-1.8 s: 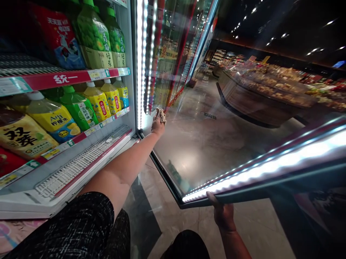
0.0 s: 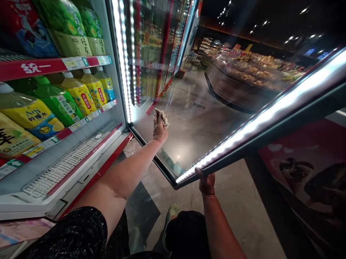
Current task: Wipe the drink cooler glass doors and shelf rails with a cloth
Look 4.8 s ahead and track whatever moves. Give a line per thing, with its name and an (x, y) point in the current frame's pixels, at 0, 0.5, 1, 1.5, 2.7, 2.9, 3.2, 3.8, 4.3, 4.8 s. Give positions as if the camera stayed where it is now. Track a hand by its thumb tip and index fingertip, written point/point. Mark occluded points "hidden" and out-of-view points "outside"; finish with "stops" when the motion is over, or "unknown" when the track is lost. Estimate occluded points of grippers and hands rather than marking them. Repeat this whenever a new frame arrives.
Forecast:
crumpled beige cloth: (161, 117) (166, 122) (166, 122) (168, 135) (187, 147) (190, 145) (191, 152) (183, 143) (177, 145) (171, 142)
glass cooler door with LED strips: (197, 79) (202, 82) (199, 83) (193, 88) (189, 89) (190, 90) (192, 89) (192, 91) stops
left hand: (165, 126)/(162, 111) (169, 130)/(166, 115) (168, 132)/(170, 117) (177, 138)/(165, 125) (175, 159)/(174, 145) (174, 159)/(175, 145) (173, 159)/(174, 146) (172, 157)/(174, 144) (169, 155)/(169, 143) (168, 155)/(166, 142)
right hand: (196, 168)/(198, 163) (198, 165)/(211, 160) (184, 151)/(184, 137) (170, 137)/(163, 128) (187, 148)/(183, 146) (189, 149)/(188, 150) (190, 155)/(191, 158) (182, 149)/(182, 150) (176, 148)/(176, 149) (169, 143)/(169, 144)

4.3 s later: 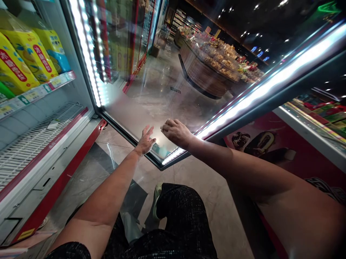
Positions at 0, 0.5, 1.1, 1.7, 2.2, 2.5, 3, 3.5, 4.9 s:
crumpled beige cloth: (165, 128) (159, 125) (148, 112) (142, 108) (135, 101) (131, 99) (126, 96) (120, 90) (109, 85)
glass cooler door with LED strips: (181, 66) (179, 67) (178, 64) (179, 66) (177, 66) (177, 65) (174, 67) (171, 65) (159, 76)
left hand: (156, 139)/(154, 127) (155, 139)/(151, 126) (150, 137)/(145, 125) (146, 134)/(140, 123) (144, 131)/(137, 121) (145, 133)/(142, 124) (144, 133)/(141, 124) (141, 132)/(139, 123) (141, 132)/(139, 122)
right hand: (165, 131)/(164, 133) (157, 127)/(157, 128) (147, 119)/(146, 117) (141, 114)/(139, 111) (135, 109)/(132, 104) (131, 106)/(128, 100) (126, 101)/(121, 96) (120, 98)/(117, 92) (107, 89)/(104, 85)

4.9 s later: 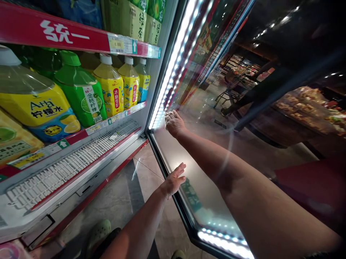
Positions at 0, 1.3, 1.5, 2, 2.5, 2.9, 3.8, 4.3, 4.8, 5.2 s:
crumpled beige cloth: (169, 117) (171, 88) (164, 106) (164, 105) (161, 115) (161, 119) (166, 123) (170, 131) (174, 132) (179, 135)
glass cooler door with LED strips: (238, 126) (232, 123) (230, 124) (226, 124) (224, 126) (224, 126) (232, 125) (239, 124) (245, 124) (251, 122)
left hand: (186, 179)/(185, 163) (185, 179)/(183, 164) (185, 179)/(183, 164) (186, 180)/(185, 164) (186, 180)/(185, 164) (187, 181)/(186, 164) (187, 184)/(189, 168) (189, 186)/(190, 169) (186, 185)/(187, 169) (188, 188)/(188, 171)
right hand: (167, 121)/(164, 115) (165, 96)/(164, 89) (162, 108)/(161, 104) (160, 112)/(159, 108) (159, 118)/(157, 114) (159, 121)/(158, 118) (164, 128)/(161, 124) (167, 136)/(165, 129) (171, 140)/(169, 133) (175, 144)/(172, 138)

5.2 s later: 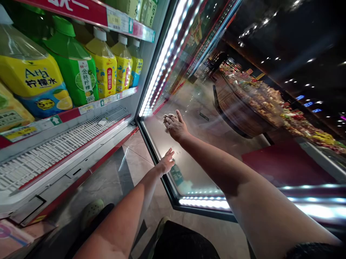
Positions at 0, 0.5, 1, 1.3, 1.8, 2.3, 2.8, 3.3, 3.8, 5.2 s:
crumpled beige cloth: (169, 120) (170, 130) (175, 129) (177, 133) (180, 139) (184, 151) (191, 150) (196, 162) (204, 173) (201, 186)
glass cooler door with LED strips: (227, 109) (229, 110) (233, 108) (234, 107) (235, 106) (237, 106) (241, 103) (244, 105) (239, 106) (232, 112)
left hand: (175, 164)/(176, 151) (176, 164)/(174, 150) (176, 165)/(174, 152) (176, 167)/(173, 152) (175, 167)/(173, 153) (173, 168)/(172, 153) (176, 171)/(173, 155) (176, 175)/(177, 160) (175, 173)/(176, 158) (177, 177)/(176, 157)
right hand: (166, 128)/(163, 123) (168, 135)/(165, 131) (173, 137)/(169, 131) (175, 140)/(170, 135) (178, 145)/(174, 139) (185, 156)/(178, 150) (191, 158)/(183, 151) (196, 167)/(188, 160) (204, 175)/(199, 172) (199, 190)/(198, 191)

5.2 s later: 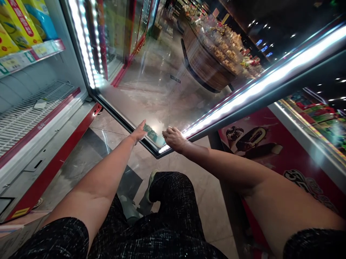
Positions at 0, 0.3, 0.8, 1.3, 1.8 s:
crumpled beige cloth: (167, 134) (165, 136) (163, 133) (160, 135) (159, 135)
glass cooler door with LED strips: (181, 54) (179, 57) (178, 61) (175, 64) (174, 63)
right hand: (166, 137)/(166, 139) (164, 139)/(164, 140) (161, 136)/(160, 136) (159, 141)/(158, 142) (159, 141)/(158, 142)

